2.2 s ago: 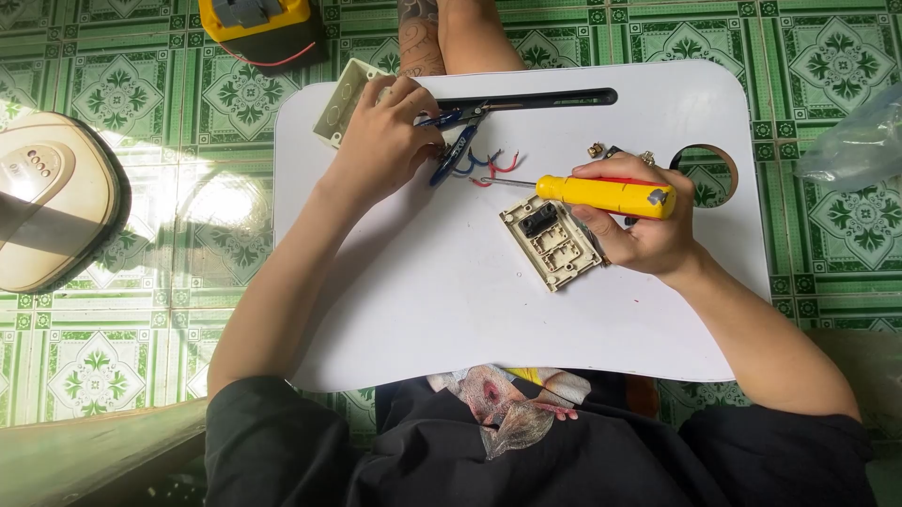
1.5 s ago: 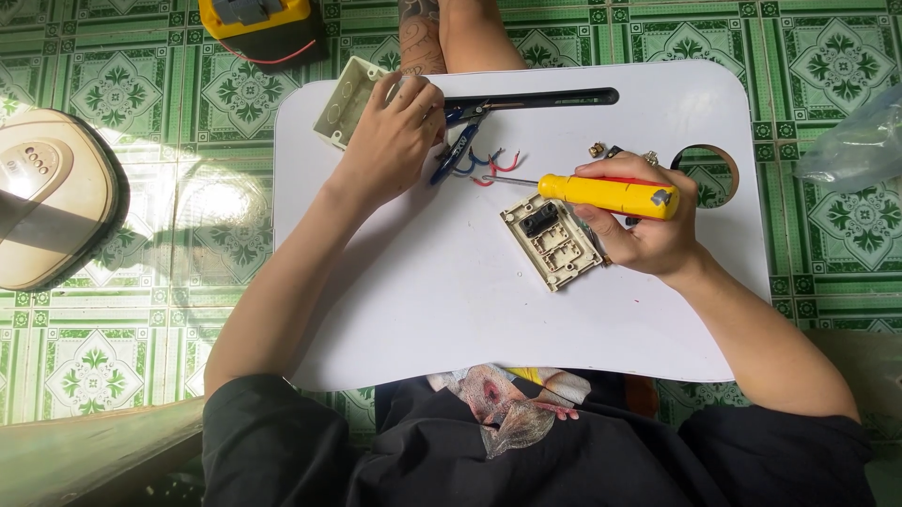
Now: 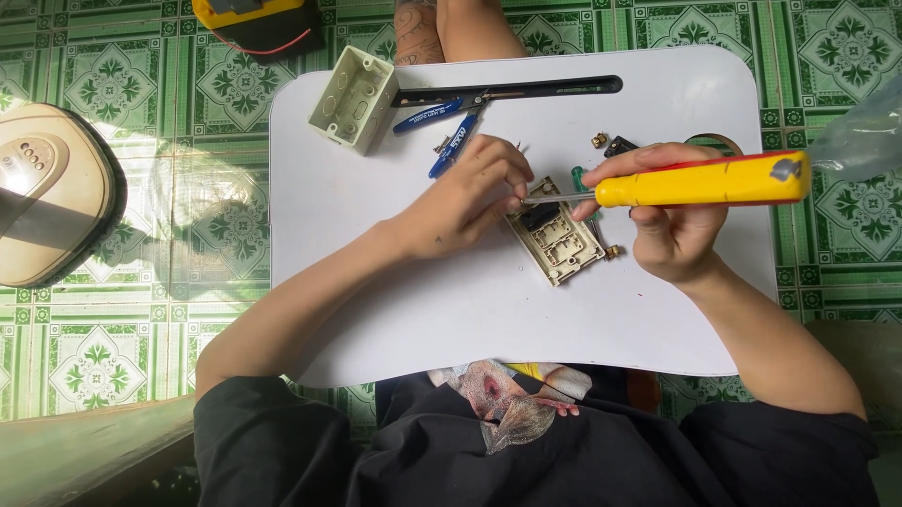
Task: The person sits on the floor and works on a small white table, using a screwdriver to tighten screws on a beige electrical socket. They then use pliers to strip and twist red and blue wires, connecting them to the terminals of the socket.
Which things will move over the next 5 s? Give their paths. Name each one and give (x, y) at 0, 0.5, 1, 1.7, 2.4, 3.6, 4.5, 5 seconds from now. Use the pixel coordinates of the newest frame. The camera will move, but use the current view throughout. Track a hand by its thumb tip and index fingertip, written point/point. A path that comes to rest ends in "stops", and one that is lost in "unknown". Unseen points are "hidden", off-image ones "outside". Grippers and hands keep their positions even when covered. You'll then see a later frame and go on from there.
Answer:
yellow and red screwdriver: (684, 184) (640, 181) (612, 214) (588, 211) (579, 220) (558, 202) (577, 212) (589, 207)
left hand: (520, 199)/(519, 200) (518, 237)/(541, 224) (520, 228)/(532, 222) (522, 221)/(533, 216) (522, 220)/(533, 215) (523, 221)/(536, 214) (534, 224)/(532, 217) (526, 224)/(533, 215)
right hand: (638, 208)/(640, 162) (605, 216)/(597, 174) (574, 237)/(572, 194) (548, 234)/(551, 197) (530, 234)/(536, 227) (535, 224)/(548, 229) (530, 221)/(554, 235) (535, 225)/(542, 219)

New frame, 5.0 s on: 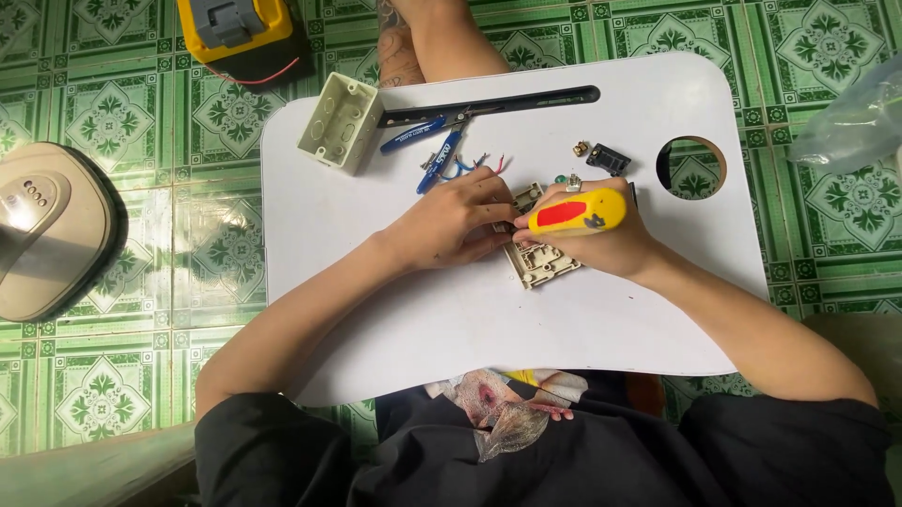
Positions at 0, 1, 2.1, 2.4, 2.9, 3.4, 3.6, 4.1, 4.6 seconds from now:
yellow and red screwdriver: (572, 215) (557, 201) (553, 234) (583, 203) (581, 227) (688, 190) (653, 190) (571, 251) (586, 255)
beige electrical socket: (537, 245) (535, 235) (535, 231) (534, 225) (528, 222) (533, 230) (530, 232) (517, 236) (517, 236)
left hand: (512, 234)/(518, 226) (508, 241)/(517, 222) (510, 242)/(517, 221) (515, 239)/(520, 217) (514, 240)/(521, 215) (523, 248)/(520, 237) (521, 253)/(515, 244) (504, 251)/(494, 243) (501, 252)/(493, 240)
right hand: (521, 236)/(527, 230) (517, 231)/(538, 217) (519, 237)/(525, 238) (527, 224)/(533, 222) (517, 241)/(535, 228) (607, 144)/(606, 131) (610, 136)/(611, 139) (567, 187)/(558, 205) (580, 178)/(558, 199)

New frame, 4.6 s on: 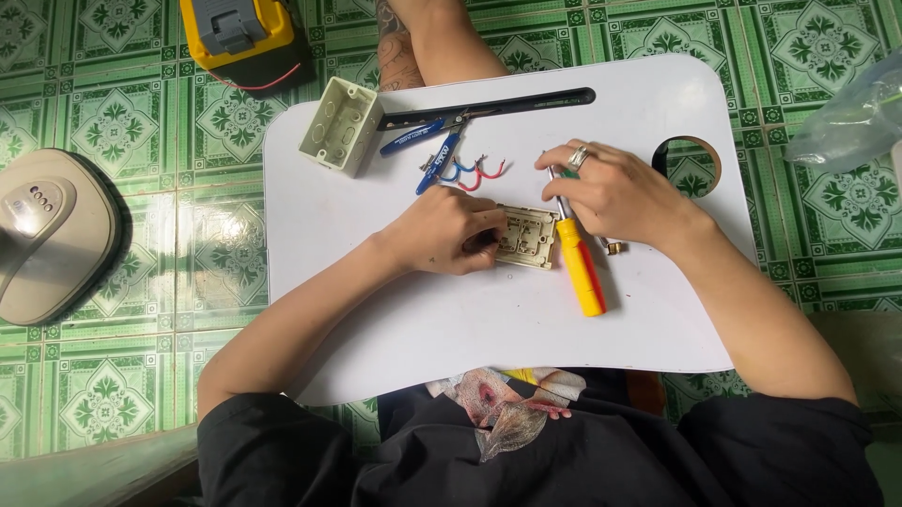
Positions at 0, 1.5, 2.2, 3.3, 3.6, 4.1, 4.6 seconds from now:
small green screwdriver: (567, 175) (611, 170) (566, 190) (576, 199) (592, 165) (591, 171) (573, 194)
beige electrical socket: (514, 235) (516, 219) (517, 215) stops
short red wire: (485, 173) (485, 173) (485, 173) (485, 173) (485, 173) (480, 167) (470, 154)
left hand: (498, 251)/(491, 240) (494, 236)/(501, 227) (497, 229)/(499, 229) (460, 197)/(474, 179) (453, 177)/(457, 164) (460, 181)/(460, 180) (458, 156)/(473, 159)
right hand: (575, 178)/(555, 198) (611, 168)/(610, 151) (578, 211)/(541, 198) (556, 196)/(557, 196) (584, 159)/(583, 158) (583, 165)/(578, 162) (526, 241)/(528, 202)

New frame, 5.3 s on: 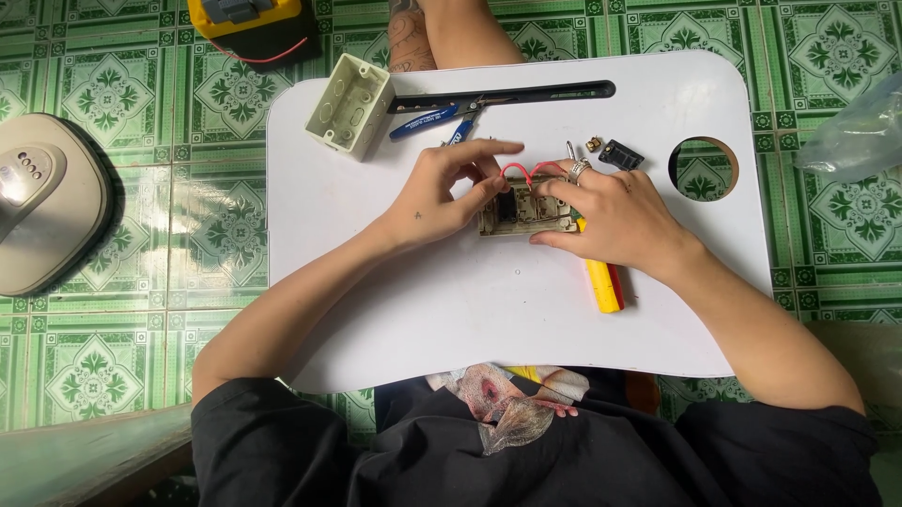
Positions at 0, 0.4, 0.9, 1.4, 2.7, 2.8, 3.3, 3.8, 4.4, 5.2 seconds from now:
beige electrical socket: (526, 207) (522, 207) (524, 208) (525, 209) (514, 223) (514, 224) (514, 222) (508, 234) (505, 238) (517, 202)
short red wire: (528, 172) (480, 162) (516, 177) (520, 183) (527, 188) (523, 190) (516, 183) (507, 173) (496, 150) (497, 159)
left hand: (498, 178)/(520, 149) (493, 161)/(499, 155) (514, 191)/(504, 188) (500, 181)/(500, 175) (499, 185)/(499, 176) (498, 185)/(500, 177) (497, 178)/(499, 169) (486, 170)/(491, 160) (486, 157)/(477, 150) (492, 161)/(484, 154)
right hand: (542, 239)/(548, 196) (532, 240)/(535, 186) (533, 245)/(544, 194) (554, 210)/(556, 199) (541, 200)/(549, 194) (539, 201)/(547, 195) (531, 207)/(538, 204) (523, 215)/(524, 215) (522, 225)/(523, 214) (515, 253)/(519, 202)

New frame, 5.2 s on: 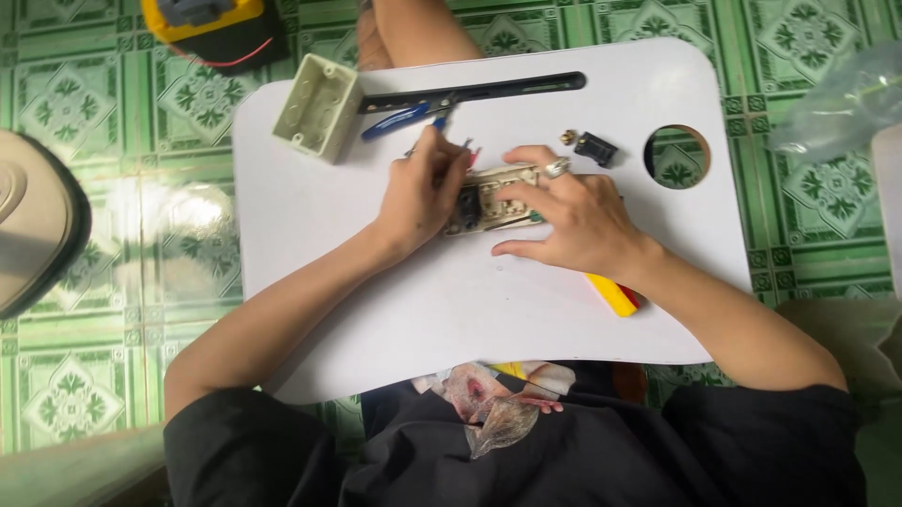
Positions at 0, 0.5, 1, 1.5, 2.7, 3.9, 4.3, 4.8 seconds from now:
small green screwdriver: (528, 218) (549, 222) (552, 222) (547, 190) hidden hidden hidden hidden
left hand: (466, 159)/(458, 153) (470, 164)/(475, 159) stops
right hand: (494, 252)/(495, 200) (523, 204)/(516, 204) (520, 196)/(511, 197) (514, 195)/(508, 199) (512, 187)/(506, 198) (517, 188)/(505, 201) (518, 189)/(498, 200) (519, 192)/(495, 200)

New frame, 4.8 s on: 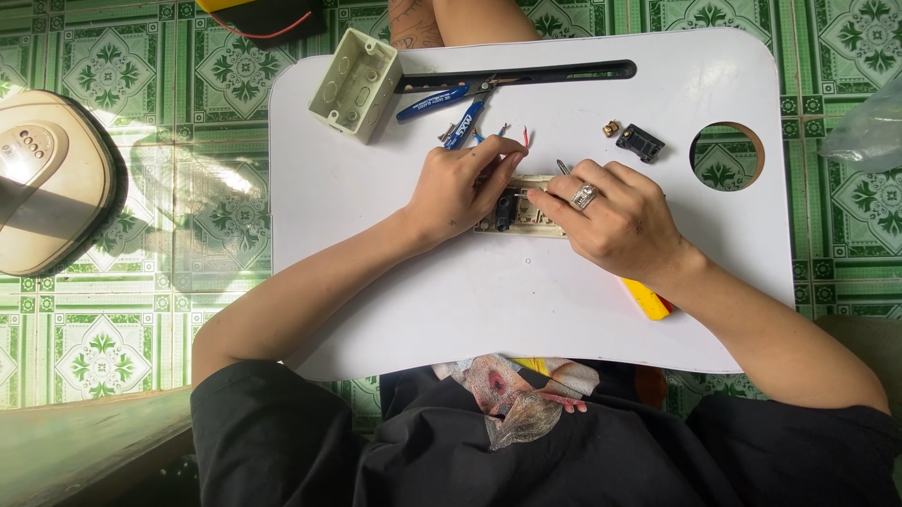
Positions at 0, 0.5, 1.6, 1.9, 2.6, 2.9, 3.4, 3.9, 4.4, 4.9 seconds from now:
short red wire: (524, 142) (524, 143) (524, 144) (524, 144) (516, 147) (512, 152) (516, 141) (531, 163) (538, 180) (550, 172)
left hand: (510, 159)/(517, 153) (509, 159)/(516, 155) (510, 159)/(517, 154) (509, 158)/(516, 154) (508, 165)/(520, 148) (503, 154)/(507, 145) (501, 139)/(501, 138) (515, 152)/(520, 151) (533, 165)/(532, 169) (513, 247)/(525, 154)
right hand: (560, 183)/(533, 190) (556, 181)/(539, 191) (548, 183)/(540, 194) (547, 184)/(541, 197) (563, 177)/(549, 189) (557, 196)/(551, 205) (539, 240)/(548, 223) (547, 200)/(556, 159) (564, 175)/(563, 169) (584, 168)/(579, 165)

